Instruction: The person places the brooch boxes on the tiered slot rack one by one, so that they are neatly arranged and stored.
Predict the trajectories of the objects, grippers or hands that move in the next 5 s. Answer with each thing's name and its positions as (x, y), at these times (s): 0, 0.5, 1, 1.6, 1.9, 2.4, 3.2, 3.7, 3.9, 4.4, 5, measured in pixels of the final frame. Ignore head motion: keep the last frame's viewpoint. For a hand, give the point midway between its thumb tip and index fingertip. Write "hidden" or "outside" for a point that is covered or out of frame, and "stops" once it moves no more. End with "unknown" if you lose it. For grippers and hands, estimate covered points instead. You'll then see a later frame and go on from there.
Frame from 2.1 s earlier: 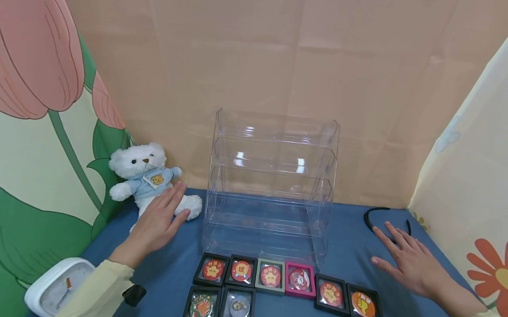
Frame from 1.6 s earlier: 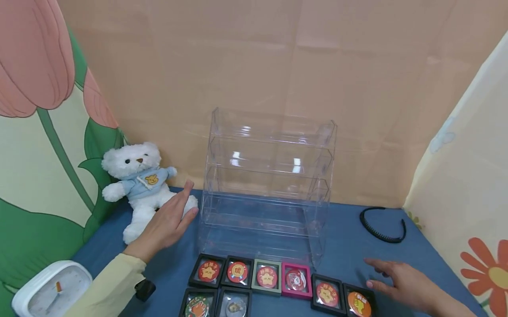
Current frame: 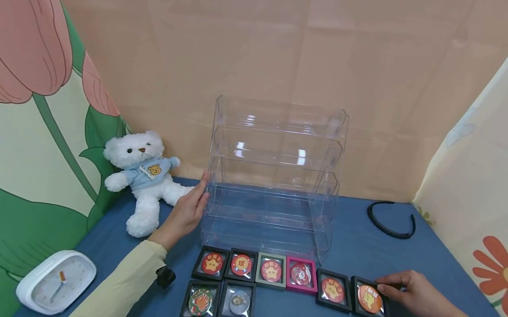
black brooch box with orange cartoon badge: (370, 299) (369, 298) (372, 289) (366, 268) (357, 254) (345, 234) (313, 206) (301, 199) (295, 197) (273, 183) (252, 173)
right hand: (373, 289) (376, 284) (381, 277) (377, 258) (371, 247) (362, 230) (328, 202) (315, 195) (309, 193) (286, 181) (261, 171)

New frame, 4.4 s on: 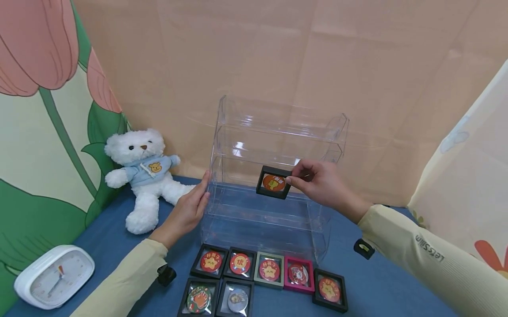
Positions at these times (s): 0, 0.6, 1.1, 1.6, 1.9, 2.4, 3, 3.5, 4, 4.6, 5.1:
black brooch box with orange cartoon badge: (274, 182) (254, 173) (247, 169) (242, 175) (242, 175) (233, 174) (229, 173) stops
right hand: (286, 181) (263, 171) (256, 169) (250, 173) (250, 173) (243, 172) (238, 172) (239, 173) (244, 195) (264, 218) (302, 237)

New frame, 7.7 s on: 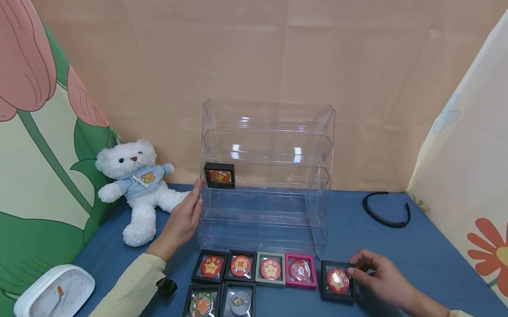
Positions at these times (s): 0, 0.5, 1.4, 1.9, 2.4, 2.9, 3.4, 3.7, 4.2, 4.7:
black brooch box with red star badge: (337, 282) (344, 263) (342, 229) (330, 205) (304, 190) (284, 175) (273, 170) (266, 171) (260, 178) (255, 177)
right hand: (343, 267) (351, 251) (353, 220) (342, 197) (315, 182) (295, 169) (282, 164) (274, 166) (267, 172) (263, 173)

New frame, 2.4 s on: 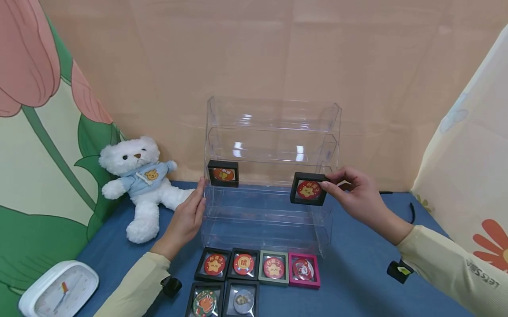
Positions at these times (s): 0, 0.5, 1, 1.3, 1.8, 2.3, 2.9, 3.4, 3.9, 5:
black brooch box with red star badge: (309, 189) (288, 174) (278, 169) (271, 170) (264, 176) (259, 176) (254, 176) stops
right hand: (320, 182) (299, 168) (286, 163) (278, 165) (271, 171) (267, 172) (262, 171) (261, 171) (265, 177) (305, 258)

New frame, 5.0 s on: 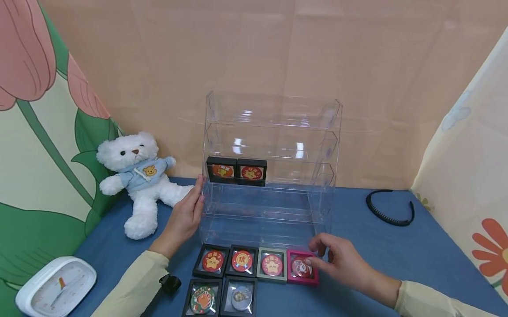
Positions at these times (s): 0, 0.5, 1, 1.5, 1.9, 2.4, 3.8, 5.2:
pink brooch box: (302, 267) (302, 267) (302, 267) (310, 274) (310, 275) (311, 275) (316, 269) (316, 234)
right hand: (303, 256) (309, 264) (308, 268) (313, 268) (313, 268) (314, 271) (323, 259) (327, 228)

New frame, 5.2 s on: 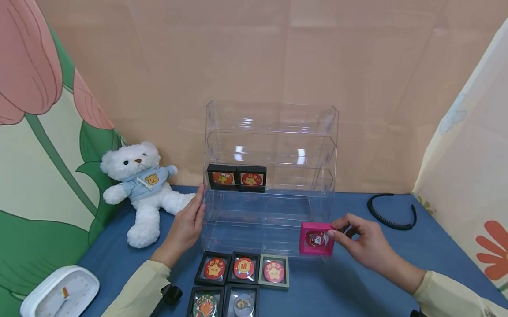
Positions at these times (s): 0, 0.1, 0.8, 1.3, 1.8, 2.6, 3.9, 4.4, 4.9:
pink brooch box: (317, 239) (316, 234) (308, 213) (299, 196) (289, 181) (282, 174) (281, 180) stops
right hand: (327, 232) (327, 228) (319, 207) (310, 190) (300, 176) (291, 169) (287, 176) stops

